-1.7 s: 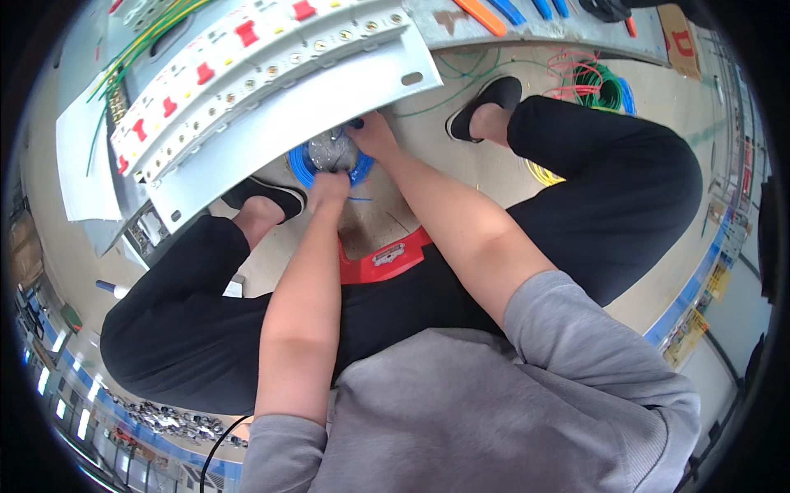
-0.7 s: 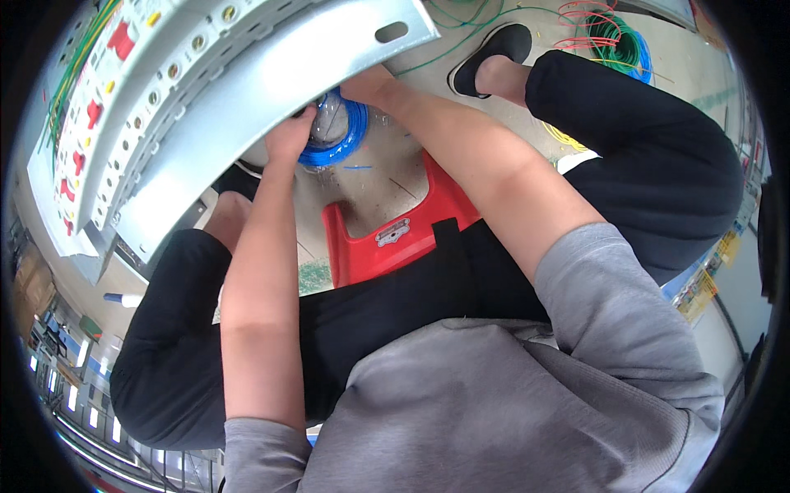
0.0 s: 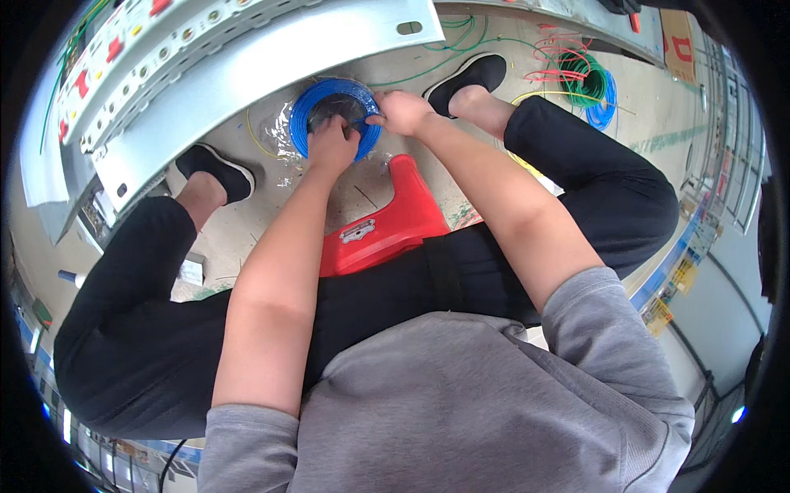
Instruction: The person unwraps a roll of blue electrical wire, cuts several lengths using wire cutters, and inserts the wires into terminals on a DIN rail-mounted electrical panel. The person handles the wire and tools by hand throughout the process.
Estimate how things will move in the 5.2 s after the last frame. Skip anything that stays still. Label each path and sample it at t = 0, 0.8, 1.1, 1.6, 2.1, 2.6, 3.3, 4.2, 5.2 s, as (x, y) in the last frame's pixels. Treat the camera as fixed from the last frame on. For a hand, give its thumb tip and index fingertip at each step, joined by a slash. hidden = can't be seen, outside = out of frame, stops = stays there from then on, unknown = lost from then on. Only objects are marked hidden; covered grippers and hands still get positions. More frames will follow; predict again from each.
coil of blue electrical wire: (334, 117) (343, 119) (342, 119) (345, 130) (342, 134) (341, 137) (345, 138) (341, 121) (335, 126)
clear plastic wrap: (296, 126) (304, 134) (299, 136) (296, 150) (293, 153) (291, 158) (301, 158) (311, 127) (335, 124)
left hand: (353, 130)/(344, 125) (364, 153)/(352, 140) (368, 124)/(350, 114) (363, 121)/(363, 123) (361, 104)/(350, 97) (353, 97)/(348, 86) (363, 102)/(355, 98) (368, 183)/(356, 184) (293, 103)/(283, 101)
right hand: (374, 116)/(382, 105) (393, 109)/(403, 105) (374, 108)/(383, 92) (380, 105)/(385, 96) (373, 106)/(377, 95) (363, 104)/(359, 94) (397, 76)/(401, 65) (377, 93)/(390, 86) (347, 88)/(348, 98)

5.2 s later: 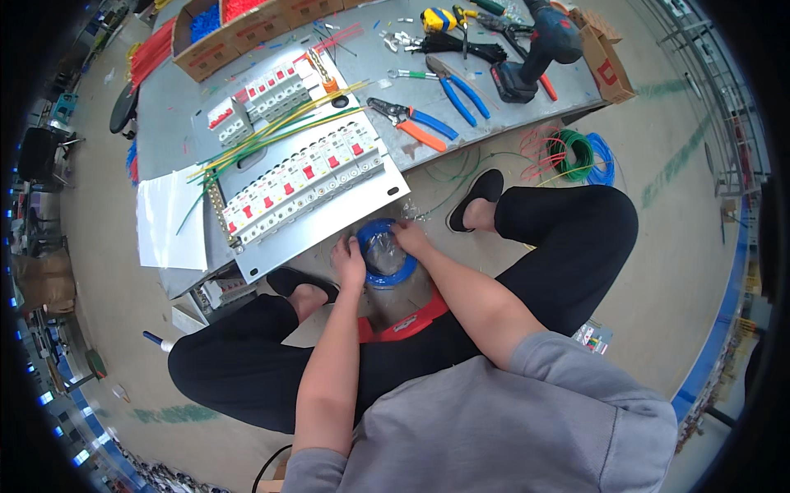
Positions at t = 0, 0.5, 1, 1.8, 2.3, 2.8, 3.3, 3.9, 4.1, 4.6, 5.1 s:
clear plastic wrap: (385, 251) (390, 257) (369, 277) (385, 247) (382, 254) (381, 256) (385, 254) (392, 253) (387, 254) (361, 272) (364, 267)
left hand: (353, 238)/(345, 237) (380, 231)/(377, 233) (387, 235)/(377, 242) (367, 246)/(346, 239) (353, 260)/(347, 260) (344, 265)/(353, 269) (351, 260)/(353, 261) (354, 244)/(354, 241) (362, 237)/(361, 233) (360, 238)/(393, 239) (402, 265)/(408, 264)
right hand: (389, 224)/(392, 232) (401, 232)/(412, 244) (408, 251)/(404, 265) (395, 248)/(388, 261) (420, 251)/(419, 258) (420, 247)/(415, 251) (424, 240)/(422, 242) (416, 234)/(419, 234) (418, 226)/(422, 226) (385, 252)/(395, 265) (386, 224)/(387, 236)

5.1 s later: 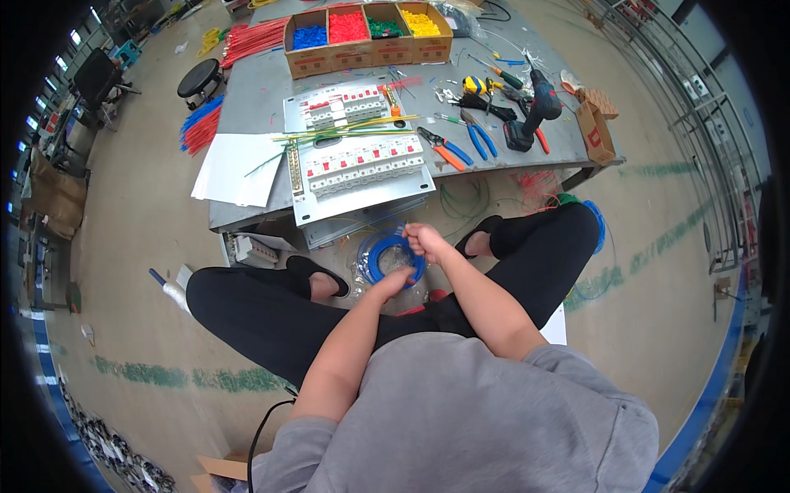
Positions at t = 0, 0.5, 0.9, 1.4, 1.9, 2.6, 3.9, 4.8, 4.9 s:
clear plastic wrap: (377, 264) (401, 266) (388, 268) (387, 273) (390, 266) (395, 271) (391, 260) stops
length of blue wire: hidden (431, 226) (420, 231) (429, 227) (435, 245) (460, 228) (462, 225) (582, 310) (563, 292)
left hand: (409, 268)/(413, 272) (376, 282)/(374, 285) (382, 289)/(378, 286) (384, 311)/(383, 311) (362, 269)/(368, 271) (383, 259)/(364, 246) (449, 274)/(441, 290) (432, 307)/(414, 307) (438, 311)/(420, 310)
right hand: (406, 226)/(405, 235) (432, 240)/(427, 252) (435, 246)/(428, 258) (429, 242)/(421, 250) (432, 242)/(422, 248) (470, 232)/(456, 220) (467, 158)/(453, 172) (747, 244)/(747, 261) (701, 203)/(700, 216)

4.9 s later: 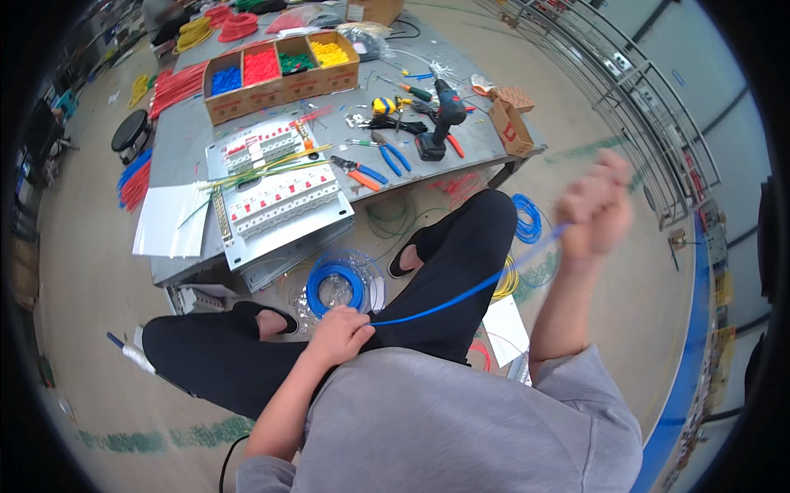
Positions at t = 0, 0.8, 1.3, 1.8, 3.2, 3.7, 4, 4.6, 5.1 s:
length of blue wire: (488, 283) (438, 240) (563, 195) (508, 227) (163, 211) (165, 230) (189, 218) (262, 197) (271, 199)
left hand: (377, 328)/(361, 331) (388, 281)/(389, 283) (361, 291)/(359, 292) (355, 312)/(347, 312) (157, 172)/(163, 172) (155, 202)/(161, 205) (188, 189)/(192, 193) (260, 199)/(273, 212) (267, 171)/(284, 172)
right hand: (614, 163)/(615, 176) (509, 177)/(495, 185) (704, 108)/(708, 114) (644, 110)/(632, 102) (420, 160)/(424, 163) (421, 171)/(424, 170) (424, 180)/(425, 177) (409, 195)/(405, 191) (282, 241)/(280, 242)

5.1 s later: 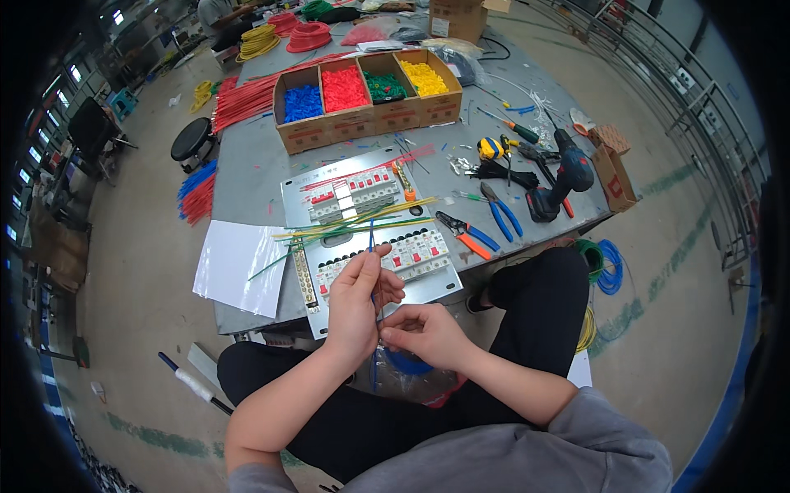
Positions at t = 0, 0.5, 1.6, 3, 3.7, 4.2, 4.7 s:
length of blue wire: (373, 283) (392, 262) (433, 211) (406, 241) (367, 222) (345, 233) (362, 231)
left hand: (371, 253)/(390, 249) (388, 268)/(405, 271) (391, 263)/(401, 261) (398, 256)/(400, 268) (332, 263)/(342, 269) (291, 282)/(296, 295) (319, 263)/(322, 259)
right hand: (385, 333)/(380, 330) (402, 249)/(395, 248) (479, 166)/(465, 169) (422, 232)/(412, 225) (399, 206)/(397, 202) (409, 208)/(409, 207) (417, 217)/(418, 216)

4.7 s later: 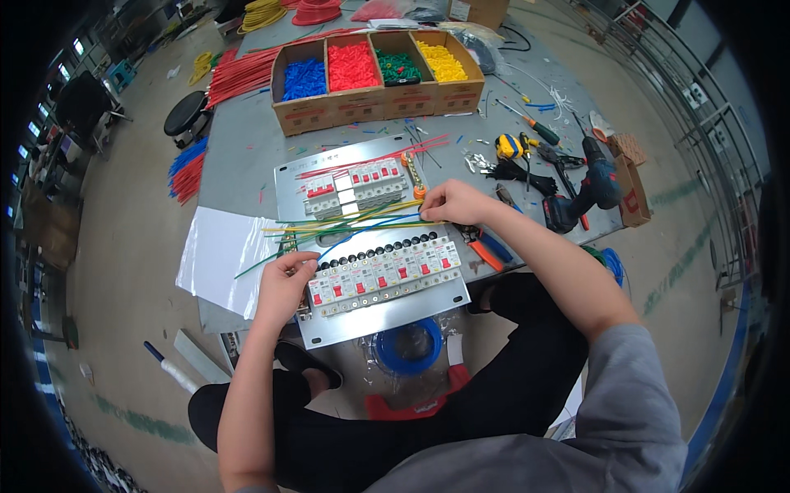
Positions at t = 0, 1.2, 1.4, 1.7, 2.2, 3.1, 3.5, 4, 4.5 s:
length of blue wire: (364, 229) (373, 236) (373, 235) (367, 231) (369, 176) (414, 232) (451, 229) (424, 163) (440, 177)
blue-handled wire cutters: (506, 197) hidden hidden hidden hidden (571, 253) (425, 312) (368, 324) (375, 328)
left hand: (315, 263)/(318, 258) (324, 265)/(325, 266) (323, 267)/(324, 268) (319, 268)/(320, 268) (288, 286)/(294, 283) (321, 353)/(327, 346) (352, 339)/(350, 332) (334, 313)/(334, 316) (336, 310)/(330, 304)
right hand: (426, 217)/(427, 216) (433, 211)/(431, 208) (433, 211)/(431, 208) (429, 208)/(429, 204) (469, 213)/(472, 201) (551, 217)/(534, 229) (417, 308)/(409, 292) (397, 323)/(376, 276) (392, 319)/(391, 287)

